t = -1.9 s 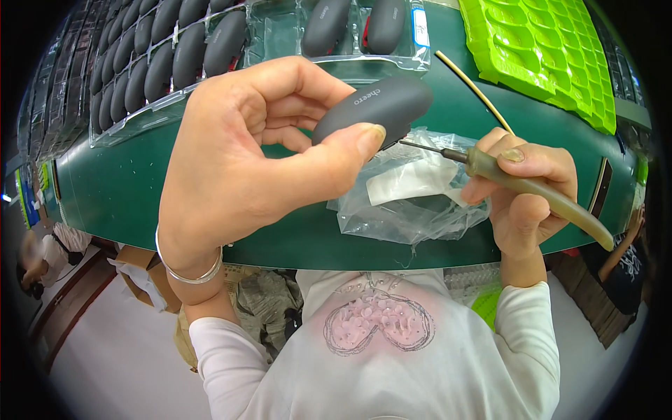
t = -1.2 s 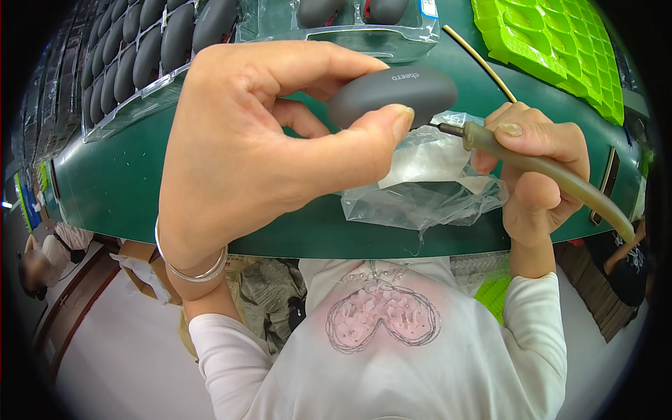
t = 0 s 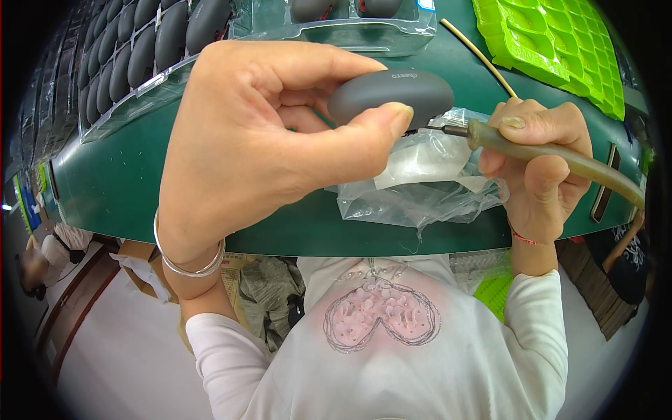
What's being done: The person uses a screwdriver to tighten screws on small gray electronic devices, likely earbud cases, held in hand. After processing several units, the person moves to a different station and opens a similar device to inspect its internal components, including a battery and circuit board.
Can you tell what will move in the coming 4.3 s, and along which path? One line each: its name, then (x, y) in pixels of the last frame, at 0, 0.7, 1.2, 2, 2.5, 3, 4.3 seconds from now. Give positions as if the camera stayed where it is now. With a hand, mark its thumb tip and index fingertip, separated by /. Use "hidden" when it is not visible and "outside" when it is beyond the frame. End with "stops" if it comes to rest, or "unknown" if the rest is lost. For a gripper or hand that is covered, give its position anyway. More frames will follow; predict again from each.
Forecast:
screwdriver with tan rubber sleeve: (541, 153) (527, 192) (509, 198) (544, 194) (526, 121) (523, 128) (524, 121)
gray oval earbud case: (391, 100) (376, 70) (380, 78) (403, 93) (440, 83) (444, 95) (451, 104)
left hand: (381, 125)/(380, 79) (371, 90)/(365, 47) (373, 89)/(364, 53) (396, 116)/(396, 77) (411, 108)/(412, 71) (418, 124)/(416, 76) (417, 142)/(422, 73)
right hand: (562, 185)/(506, 120) (511, 260)/(497, 153) (489, 277)/(500, 164) (551, 293)/(544, 166) (467, 147)/(492, 57) (443, 152)/(499, 68) (443, 153)/(506, 64)

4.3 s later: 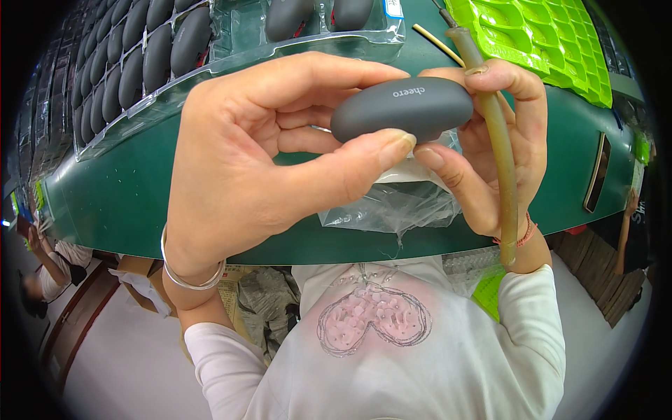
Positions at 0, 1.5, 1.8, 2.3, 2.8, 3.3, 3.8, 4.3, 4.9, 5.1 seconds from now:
screwdriver with tan rubber sleeve: (494, 118) (497, 120) (493, 121) (498, 115) (495, 106) (507, 118) (485, 116) (532, 109) (511, 184) (510, 183)
gray oval earbud case: (402, 110) (230, 12) stops
gray oval earbud case: (191, 40) (357, 87) (388, 108) (339, 68) (202, 32) stops
gray oval earbud case: (156, 59) (156, 59) (156, 59) (156, 59) (150, 58) (175, 13) (386, 105) (332, 82) (327, 88) (332, 94)
left hand: (382, 148)/(387, 81) (338, 92)/(346, 53) (382, 141)/(376, 74) (332, 96)/(304, 39) (187, 35)/(160, 38) (189, 28)/(197, 13) (390, 149)/(384, 79) (356, 110)/(356, 56) (354, 107)/(354, 63) (370, 122)/(358, 65)
right hand: (415, 156)/(472, 63) (456, 142)/(458, 80) (424, 151)/(468, 89) (439, 140)/(472, 80) (443, 124)/(470, 75) (538, 160)/(456, 69) (421, 161)/(462, 88) (544, 157)/(488, 43) (519, 286)/(504, 162) (522, 286)/(503, 164)

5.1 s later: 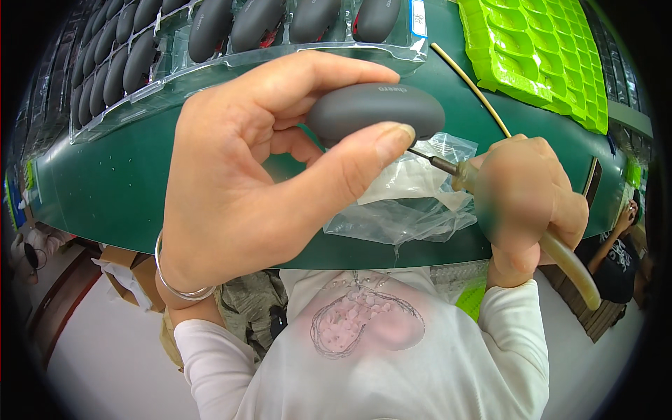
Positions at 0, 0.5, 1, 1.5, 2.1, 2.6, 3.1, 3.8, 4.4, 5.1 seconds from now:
screwdriver with tan rubber sleeve: (514, 208) (510, 218) (521, 203) (522, 198) (503, 227) (500, 229) (535, 200) (494, 144) (495, 147) (500, 145)
gray oval earbud case: (376, 113) (379, 132) (384, 133) (390, 144) (378, 120) (380, 127) (396, 125) (411, 129) (423, 140) (421, 136)
left hand: (397, 141)/(384, 81) (395, 162)/(385, 101) (398, 161)/(387, 101) (406, 173)/(387, 106) (394, 146)/(378, 84) (387, 155)/(386, 95) (414, 146)/(400, 90) (407, 168)/(412, 91) (416, 181)/(422, 110) (415, 175)/(420, 102)
right hand: (519, 300)/(510, 191) (507, 296)/(503, 198) (537, 277)/(504, 184) (554, 254)/(512, 170) (493, 306)/(508, 209) (480, 295)/(487, 197) (592, 271)/(553, 179) (423, 177)/(479, 102) (416, 194)/(483, 102) (422, 187)/(484, 96)

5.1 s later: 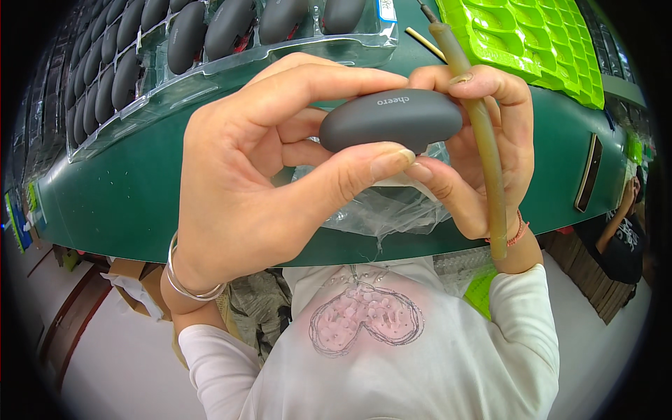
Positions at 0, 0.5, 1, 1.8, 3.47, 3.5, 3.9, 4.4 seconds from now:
screwdriver with tan rubber sleeve: (480, 121) (479, 121) (483, 103) (479, 116) (486, 197) (485, 199) (471, 210) (476, 191)
gray oval earbud case: (391, 120) (392, 116) (320, 62) (152, 60) stops
gray oval earbud case: (125, 80) (125, 80) (125, 80) (123, 79) (318, 119) (319, 118) (323, 120) (333, 134)
left hand: (389, 160)/(388, 85) (388, 151)/(386, 85) (319, 101)/(304, 33) (154, 60)/(136, 61) (330, 155)/(315, 89) (331, 155)/(316, 90) (333, 155)/(318, 91) (337, 166)/(331, 106)
right hand: (403, 173)/(457, 71) (402, 176)/(458, 71) (417, 163)/(465, 69) (423, 159)/(455, 84) (498, 284)/(475, 190) (487, 286)/(470, 195) (448, 282)/(450, 202) (459, 265)/(454, 167)

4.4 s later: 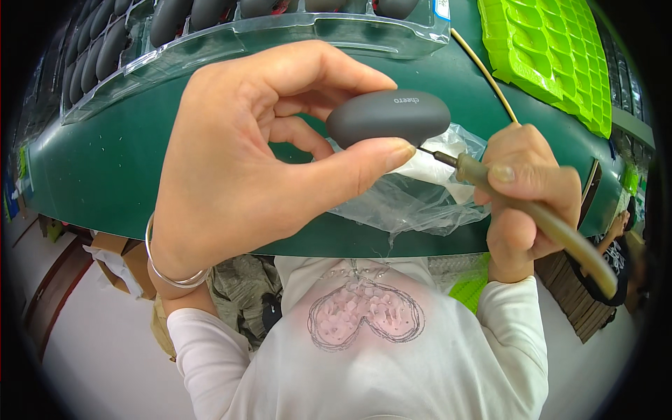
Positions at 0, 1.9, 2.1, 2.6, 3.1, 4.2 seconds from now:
screwdriver with tan rubber sleeve: (520, 201) (508, 132) (508, 132) (538, 118) (539, 117) (498, 137)
gray oval earbud case: (388, 119) (421, 120) (423, 124) (131, 2) (139, 27) (139, 27)
gray oval earbud case: (111, 50) (111, 50) (111, 50) (111, 48) (111, 45) (363, 88)
left hand: (381, 154)/(382, 90) (402, 163)/(403, 77) (401, 163)/(407, 82) (150, 12)/(120, 0) (115, 43)/(97, 49) (342, 128)/(335, 46)
right hand: (500, 270)/(498, 174) (435, 171)/(494, 89) (436, 171)/(496, 92) (486, 150)/(529, 83) (493, 144)/(529, 87) (468, 220)/(444, 148)

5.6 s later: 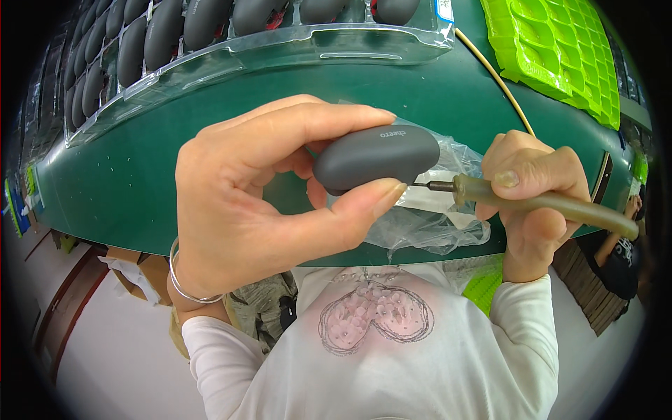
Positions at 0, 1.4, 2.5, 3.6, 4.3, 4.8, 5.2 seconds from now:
screwdriver with tan rubber sleeve: (520, 197) (525, 203) (514, 211) (517, 217) (519, 219) (510, 223) (508, 225)
gray oval earbud case: (377, 159) (377, 158) (372, 137) stops
left hand: (360, 198)/(374, 122) (363, 194)/(368, 118) (359, 175)/(352, 92) (362, 184)/(357, 92) (365, 166)/(352, 82) (354, 189)/(341, 86) (354, 185)/(341, 86)
right hand: (555, 260)/(509, 179) (545, 260)/(498, 169) (511, 277)/(496, 181) (530, 323)/(518, 191) (530, 327)/(521, 197) (524, 325)/(513, 201) (515, 324)/(511, 206)

